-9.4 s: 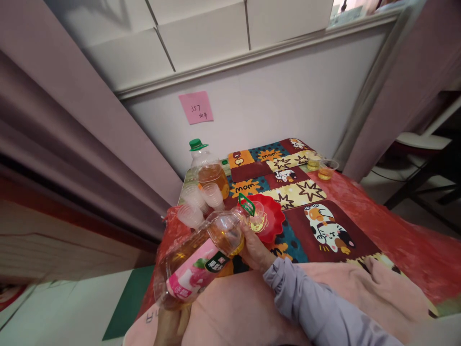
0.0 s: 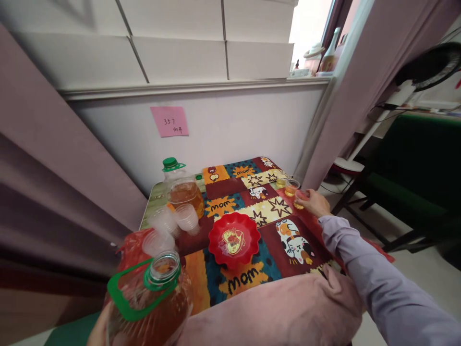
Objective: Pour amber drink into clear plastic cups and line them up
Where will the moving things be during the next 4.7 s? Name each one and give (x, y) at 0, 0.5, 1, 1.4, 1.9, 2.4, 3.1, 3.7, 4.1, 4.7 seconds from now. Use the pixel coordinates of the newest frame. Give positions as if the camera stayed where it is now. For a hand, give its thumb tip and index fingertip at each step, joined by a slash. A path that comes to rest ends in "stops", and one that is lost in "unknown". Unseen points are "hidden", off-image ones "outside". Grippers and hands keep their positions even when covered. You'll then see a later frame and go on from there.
large drink bottle with pink label: hidden (159, 316) (161, 317) (164, 317) (158, 317) (159, 318) (169, 305) (175, 300) (176, 299) (189, 287)
clear plastic cup: (187, 217) (187, 217) (187, 217) (187, 222) (186, 227) (180, 213) (234, 242) (238, 242) (236, 242) (233, 255)
right hand: (296, 199)/(305, 193) (296, 199)/(306, 195) (233, 210)/(232, 211) (188, 225)/(186, 223) (188, 232)/(190, 232) (183, 218)/(184, 220) (234, 245)/(235, 246) (235, 245)/(238, 221) (234, 244)/(238, 218) (197, 340)/(196, 254)

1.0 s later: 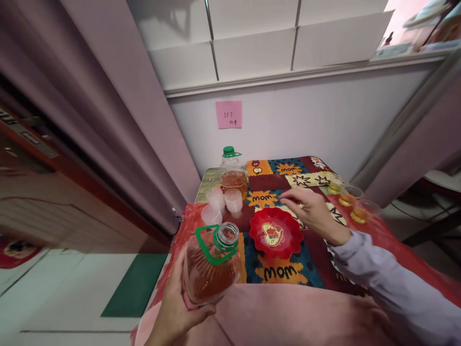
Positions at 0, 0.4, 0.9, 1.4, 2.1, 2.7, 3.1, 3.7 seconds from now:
large drink bottle with pink label: (212, 266) (215, 267) (210, 266) (212, 266) (220, 260) (223, 258) (224, 258) (236, 252)
clear plastic cup: (233, 200) (233, 202) (232, 206) (231, 192) (273, 231) (278, 231) (276, 231) (279, 239)
left hand: (214, 306)/(184, 246) (216, 313)/(189, 249) (208, 310)/(181, 249) (213, 312)/(183, 247) (223, 302)/(195, 240) (226, 298)/(197, 240) (228, 297)/(199, 239) (241, 285)/(210, 236)
right hand: (281, 199)/(278, 201) (234, 204)/(232, 203) (233, 210)/(234, 211) (233, 196)/(233, 198) (273, 233)/(274, 234) (274, 234)/(280, 213) (272, 233)/(280, 209) (247, 292)/(242, 229)

